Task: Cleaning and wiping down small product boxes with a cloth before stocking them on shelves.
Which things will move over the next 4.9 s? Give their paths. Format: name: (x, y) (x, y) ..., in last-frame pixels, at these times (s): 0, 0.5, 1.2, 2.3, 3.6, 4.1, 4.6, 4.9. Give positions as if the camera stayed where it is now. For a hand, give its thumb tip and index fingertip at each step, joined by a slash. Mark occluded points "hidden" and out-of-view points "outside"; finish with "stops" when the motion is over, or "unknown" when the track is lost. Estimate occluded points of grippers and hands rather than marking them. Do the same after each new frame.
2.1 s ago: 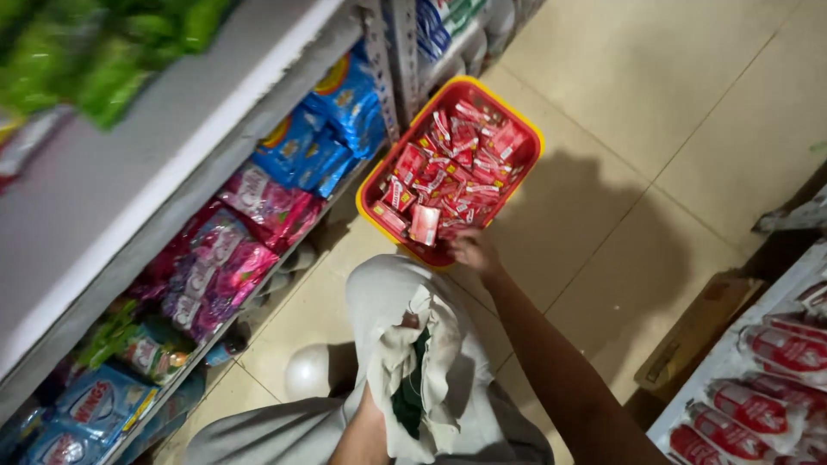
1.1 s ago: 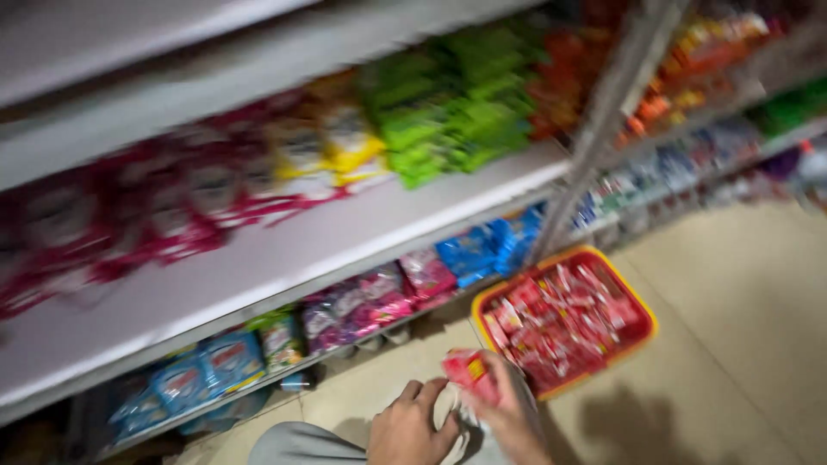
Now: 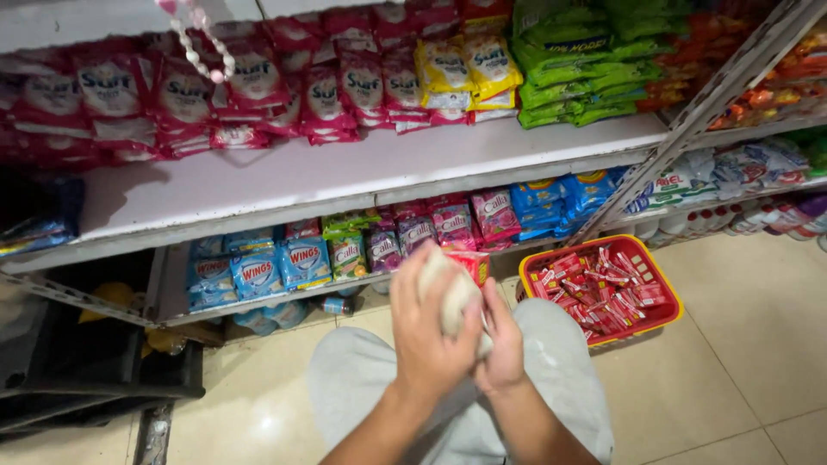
cream cleaning cloth: (455, 297) (444, 259) (465, 231) (458, 255) (475, 261) (445, 249) (415, 242) (446, 272)
small red dye wax boxes: (470, 274) (469, 261) (481, 215) (474, 232) (492, 232) (473, 245) (447, 264) (458, 227)
left hand: (475, 302)/(452, 266) (452, 252)/(428, 218) (472, 225)/(441, 186) (484, 256)/(437, 214) (490, 278)/(459, 226) (460, 266)/(451, 237) (432, 257)/(420, 222) (458, 288)/(451, 254)
right hand: (493, 287)/(453, 271) (486, 267)/(449, 249) (498, 220)/(461, 201) (497, 247)/(476, 215) (519, 230)/(484, 214) (498, 240)/(467, 226) (459, 247)/(427, 234) (490, 221)/(459, 199)

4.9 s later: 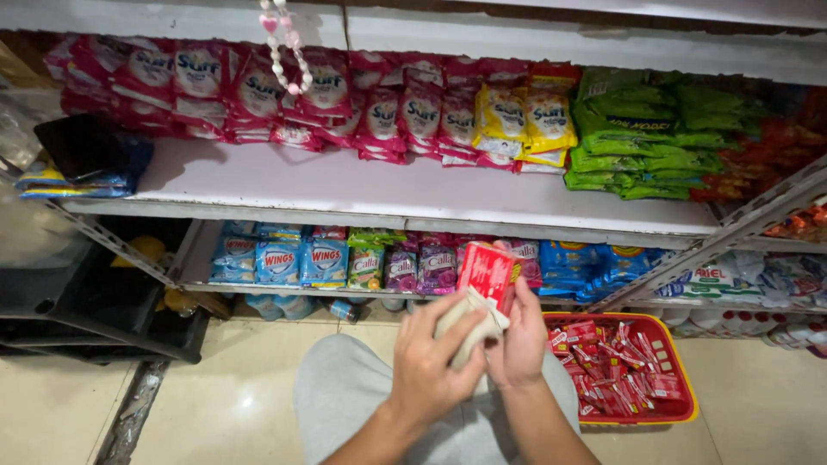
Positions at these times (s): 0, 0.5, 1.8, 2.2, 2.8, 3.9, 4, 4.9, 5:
cream cleaning cloth: (468, 325) (497, 307) (479, 315) (478, 315) (470, 319) (503, 320) (515, 317) (507, 343) (513, 348)
small red dye wax boxes: (487, 278) (517, 308) hidden hidden hidden (521, 274) (529, 269) (514, 283) (518, 278)
left hand: (477, 345)/(478, 309) (514, 326)/(509, 280) unknown
right hand: (523, 280)/(494, 249) (535, 286)/(496, 266) (528, 273)/(478, 256) (525, 280)/(477, 267) (512, 284)/(468, 272) (560, 273)/(522, 235) (560, 276)/(535, 236) (538, 306)/(511, 267) (546, 295)/(512, 261)

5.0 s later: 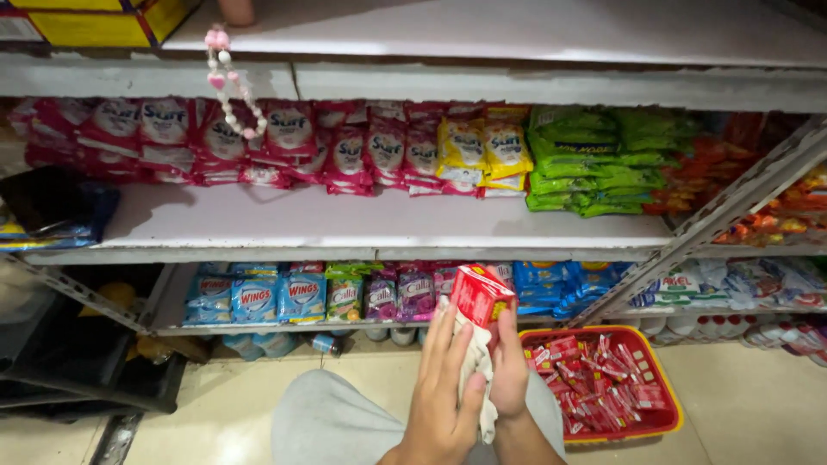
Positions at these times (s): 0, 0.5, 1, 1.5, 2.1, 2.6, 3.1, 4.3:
cream cleaning cloth: (477, 366) (461, 355) (443, 337) (457, 322) (462, 333) (460, 360) (462, 361) (471, 372)
small red dye wax boxes: (481, 297) (462, 309) (459, 331) (467, 301) (475, 302) (480, 309) (481, 303) (492, 305)
left hand: (473, 374)/(463, 324) (461, 365)/(450, 314) (444, 329)/(437, 287) (468, 357)/(462, 309) (474, 356)/(461, 309) (464, 346)/(456, 320) (457, 334)/(458, 321) (460, 332)/(465, 327)
right hand: (507, 312)/(475, 282) (489, 325)/(455, 299) (471, 336)/(446, 309) (489, 310)/(452, 290) (500, 304)/(480, 272) (496, 302)/(503, 272) (483, 305)/(499, 274) (489, 299)/(514, 272)

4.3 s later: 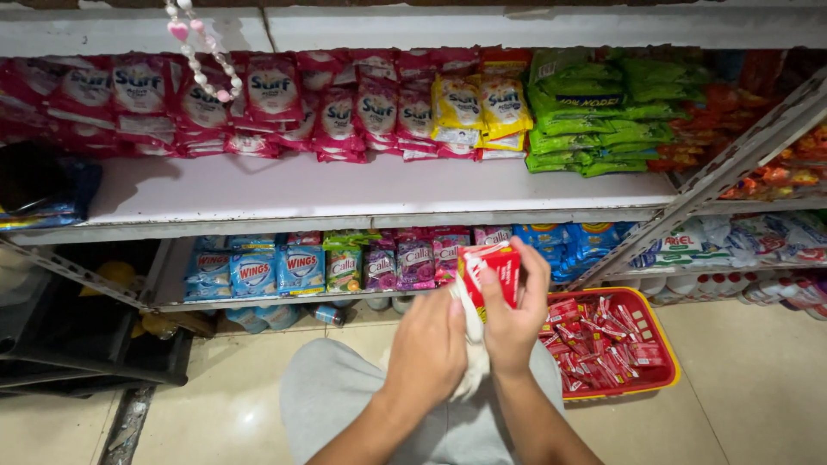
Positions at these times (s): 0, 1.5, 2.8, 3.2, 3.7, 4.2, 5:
cream cleaning cloth: (468, 346) (447, 322) (424, 308) (428, 325) (455, 335) (445, 326) (445, 361)
small red dye wax boxes: (490, 278) (461, 281) (446, 291) (448, 288) (455, 280) (452, 290) (462, 289)
left hand: (457, 307)/(462, 300) (444, 288)/(441, 270) (430, 325)/(440, 301) (453, 328)/(448, 291) (464, 335)/(458, 309) (458, 327)/(455, 300) (453, 335)/(450, 309)
right hand: (486, 271)/(513, 243) (482, 294)/(494, 256) (470, 289)/(459, 258) (471, 290)/(462, 258) (483, 288)/(472, 256) (483, 287)/(468, 262) (495, 281)/(479, 256)

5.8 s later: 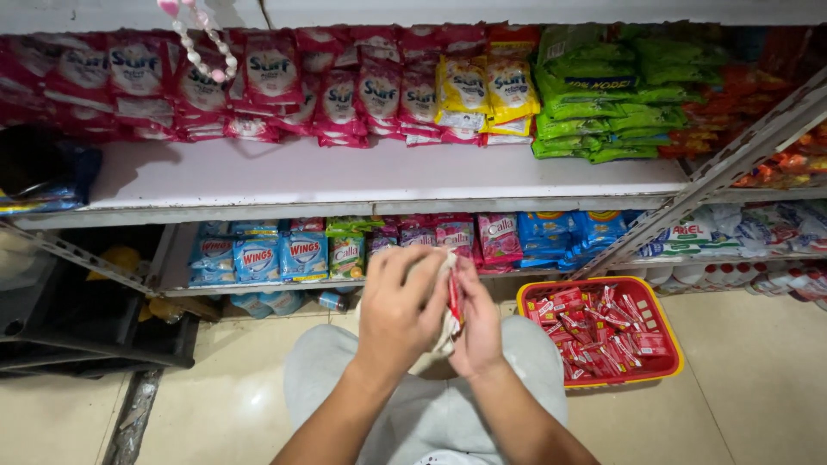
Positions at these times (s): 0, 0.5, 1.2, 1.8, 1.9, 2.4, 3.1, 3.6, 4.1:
cream cleaning cloth: (437, 316) (417, 295) (449, 330) (439, 342) (443, 347) (449, 350) (437, 353) (424, 343) (418, 336)
small red dye wax boxes: (454, 296) (446, 298) (453, 274) (460, 275) (462, 264) (459, 264) (455, 265) (455, 271) (455, 282)
left hand: (446, 281)/(445, 258) (431, 276)/(424, 249) (454, 301)/(447, 283) (458, 295)/(456, 275) (474, 325)/(475, 304) (466, 316)/(463, 295) (466, 322)/(467, 298) (465, 308)/(462, 285) (453, 280)/(449, 259)
right hand: (469, 275)/(452, 253) (469, 275)/(455, 250) (465, 255)/(461, 223) (476, 249)/(466, 227) (482, 243)/(474, 222) (475, 250)/(472, 225) (480, 249)/(463, 224) (483, 251)/(457, 227) (471, 257)/(445, 236)

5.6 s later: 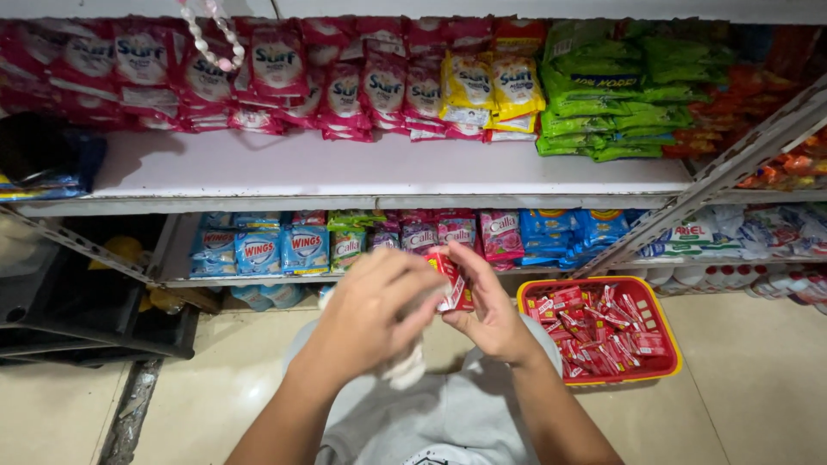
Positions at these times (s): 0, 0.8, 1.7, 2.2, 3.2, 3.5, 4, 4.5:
cream cleaning cloth: (398, 355) (400, 356) (419, 332) (442, 363) (405, 340) (399, 306) (433, 321) (422, 311)
small red dye wax boxes: (447, 278) (452, 281) (466, 307) (468, 284) (462, 264) (456, 284) (464, 261) (460, 263)
left hand: (439, 300)/(440, 279) (441, 307)/(446, 285) (458, 296)/(458, 273) (465, 326)/(465, 304) (458, 317)/(458, 297) (450, 277)/(446, 259) (443, 288)/(439, 271) (430, 277)/(424, 261)
right hand: (442, 316)/(453, 243) (442, 321)/(457, 248) (471, 277)/(450, 249) (485, 250)/(464, 247) (492, 254)/(474, 240) (476, 269)/(456, 255) (498, 247)/(464, 236) (500, 252)/(458, 241)

